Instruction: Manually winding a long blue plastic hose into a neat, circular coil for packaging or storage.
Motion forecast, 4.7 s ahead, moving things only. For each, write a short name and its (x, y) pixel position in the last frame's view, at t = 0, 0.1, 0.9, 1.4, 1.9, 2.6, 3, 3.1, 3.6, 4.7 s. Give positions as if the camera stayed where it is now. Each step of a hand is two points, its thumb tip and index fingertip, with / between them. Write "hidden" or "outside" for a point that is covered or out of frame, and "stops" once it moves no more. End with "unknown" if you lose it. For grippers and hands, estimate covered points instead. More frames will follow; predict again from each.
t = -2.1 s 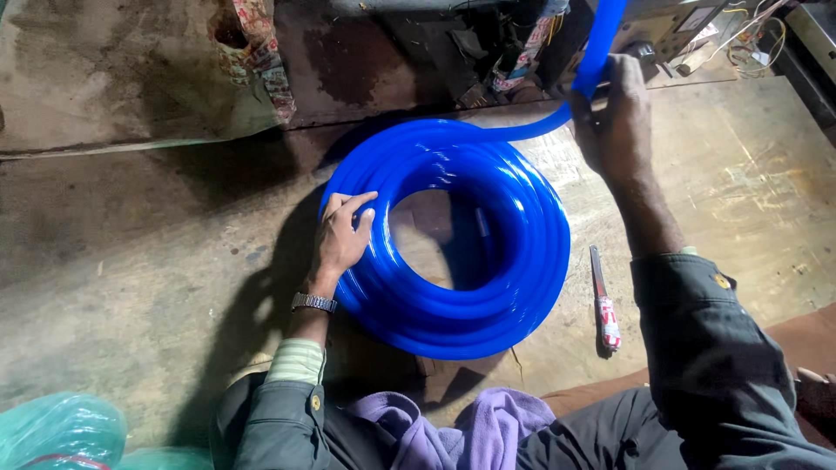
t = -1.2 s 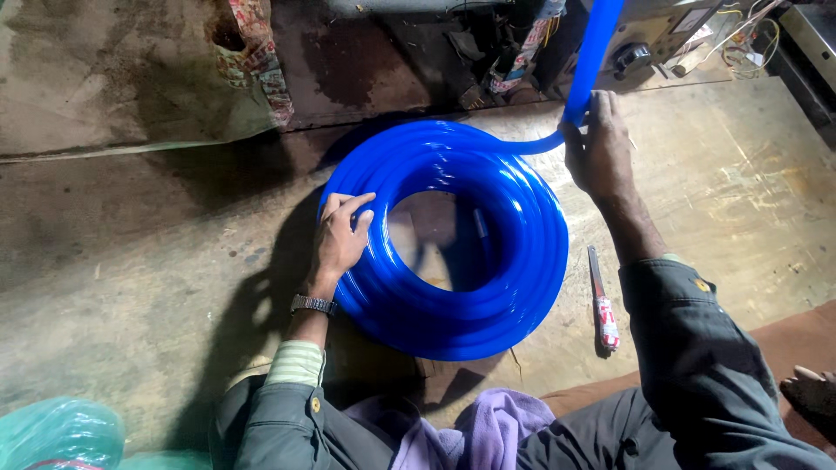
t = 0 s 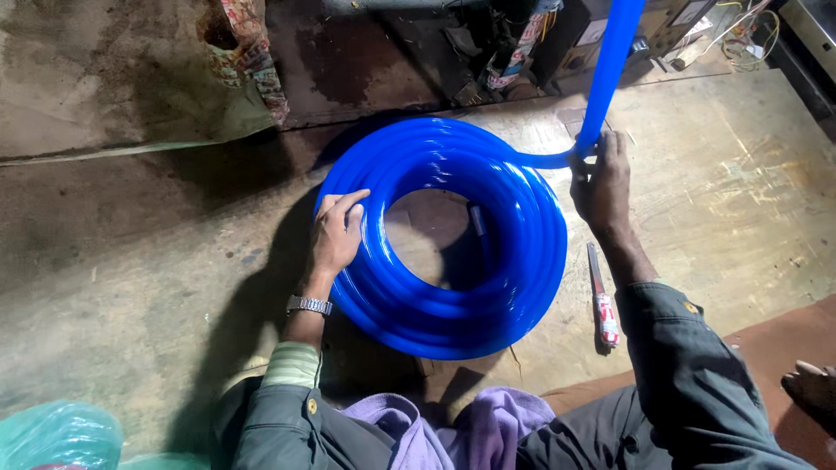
blue plastic hose: (443, 157) (443, 157) (442, 158) (443, 158) (449, 161) (468, 169) (483, 171) (489, 173) (548, 186) (515, 188)
left hand: (359, 207)/(370, 190) (359, 207)/(369, 190) (369, 239)/(366, 200) (367, 236)/(361, 198) (373, 243)/(358, 206) (395, 265)/(377, 231) (541, 133)/(522, 78) (624, 63)/outside (693, 88)/(672, 42) (524, 243)/(568, 231)
right hand: (575, 154)/(585, 139) (575, 155)/(584, 140) (555, 185)/(568, 174) (550, 190)/(565, 183) (545, 206)/(563, 197) (563, 240)/(577, 210) (561, 269)/(576, 237) (563, 274)/(576, 240) (566, 266)/(577, 242) (559, 281)/(558, 254)

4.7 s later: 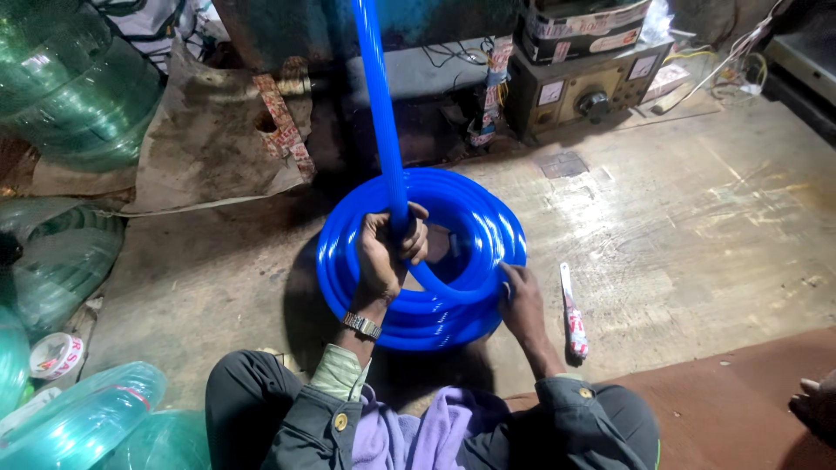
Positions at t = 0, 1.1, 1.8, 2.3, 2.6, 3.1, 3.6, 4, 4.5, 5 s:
blue plastic hose: (426, 197) (398, 204) (380, 194) (365, 197) (388, 204) (402, 189) (425, 180) (401, 187) (391, 194) (394, 192)
left hand: (391, 215)/(429, 211) (371, 253)/(365, 279) (344, 262)/(341, 290) (322, 272)/(339, 288) (340, 285)/(356, 299) (353, 277)/(350, 269) (361, 274)/(357, 281) (330, 277)/(315, 288) (322, 276)/(325, 281) (312, 244)/(301, 244)
right hand: (504, 286)/(498, 261) (449, 321)/(460, 292) (441, 313)/(446, 274) (438, 324)/(444, 277) (451, 324)/(460, 278) (453, 314)/(461, 271) (468, 303)/(477, 274) (436, 328)/(455, 282) (447, 325)/(456, 285) (435, 335)/(439, 314)

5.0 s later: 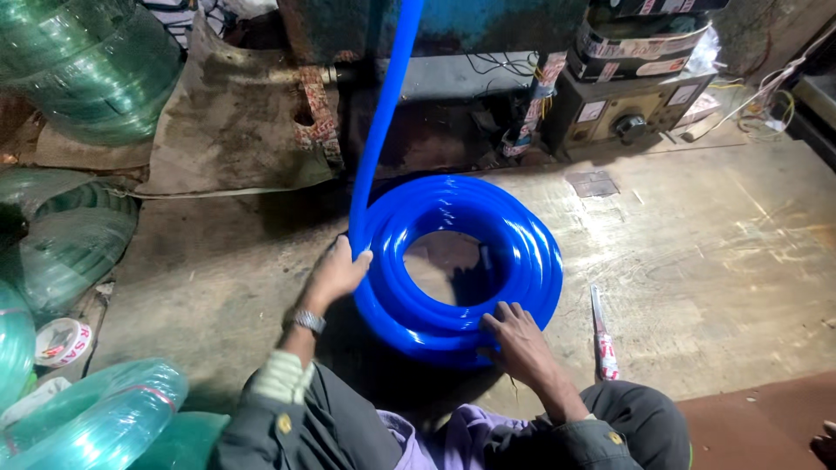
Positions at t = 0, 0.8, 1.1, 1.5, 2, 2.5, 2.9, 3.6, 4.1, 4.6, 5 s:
left hand: (371, 253)/(354, 251) (373, 239)/(349, 221) (374, 245)/(360, 222) (376, 249)/(361, 226) (379, 251)/(363, 227) (380, 252)/(367, 229) (379, 255)/(379, 227) (376, 251)/(381, 226) stops
right hand: (481, 353)/(487, 332) (458, 351)/(461, 337) (451, 347)/(451, 340) (445, 344)/(438, 330) (443, 342)/(436, 333) (444, 342)/(436, 330) (439, 330)/(436, 318) (443, 50)/(453, 26) (448, 82)/(451, 57) (539, 109)/(545, 87) (527, 130)/(533, 111)

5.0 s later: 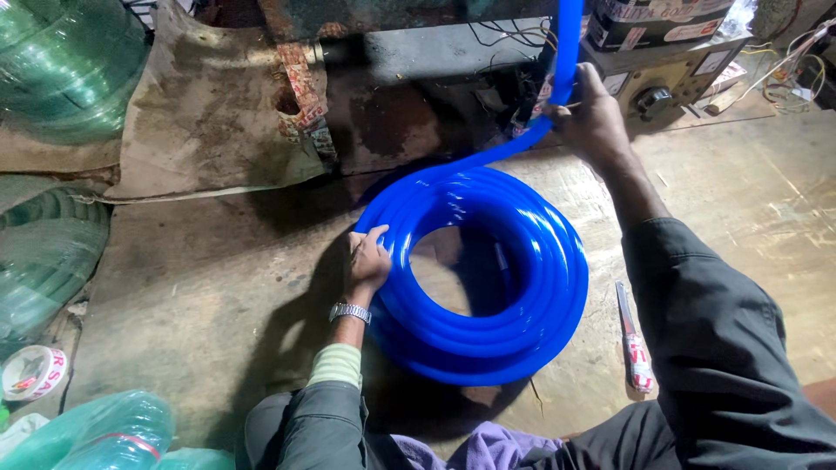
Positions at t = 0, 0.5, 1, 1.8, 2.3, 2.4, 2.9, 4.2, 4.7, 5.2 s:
left hand: (378, 250)/(387, 225) (379, 247)/(388, 225) (381, 245)/(388, 226) (382, 267)/(383, 237) (380, 255)/(382, 235) (380, 254)/(381, 233) (377, 248)/(383, 223) (396, 287)/(379, 240) (385, 247)/(382, 223) (382, 227)/(400, 201)
right hand: (551, 109)/(559, 85) (543, 130)/(553, 104) (558, 139)/(566, 117) (553, 165)/(559, 144) (561, 180)/(567, 161) (557, 183)/(563, 164) (561, 197)/(568, 178) (578, 194)/(587, 177) (589, 238)/(603, 224) (589, 249)/(604, 232)

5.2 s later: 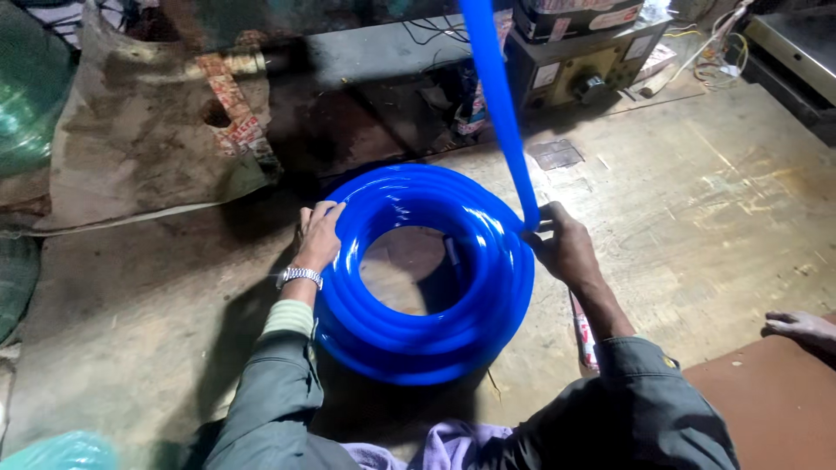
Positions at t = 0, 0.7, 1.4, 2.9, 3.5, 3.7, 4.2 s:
left hand: (329, 232)/(344, 205) (328, 265)/(330, 232) (430, 136)/(407, 96) (442, 264)/(468, 264) (463, 278)/(471, 313) (459, 284)/(470, 319) (468, 309)/(466, 346)
right hand: (523, 235)/(535, 217) (519, 258)/(519, 237) (505, 277)/(503, 259) (516, 238)/(527, 231) (513, 252)/(522, 241) (512, 257)/(518, 241) (515, 262)/(519, 236)

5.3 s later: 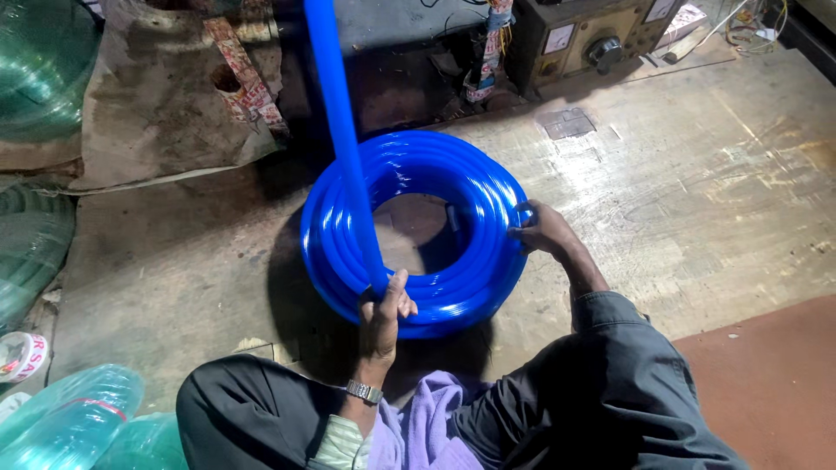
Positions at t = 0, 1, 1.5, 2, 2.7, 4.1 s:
blue plastic hose: (415, 164) (407, 165) (397, 165) stops
left hand: (405, 271)/(401, 301) (342, 222)/(341, 231) (284, 197)/(302, 188) (294, 201)/(315, 204) (314, 222)/(318, 218) (321, 219)/(289, 209)
right hand: (505, 233)/(517, 210) (454, 323)/(443, 304) (458, 320)/(443, 304) (454, 317)/(446, 306) (429, 321)/(429, 316) (382, 326)/(391, 327)

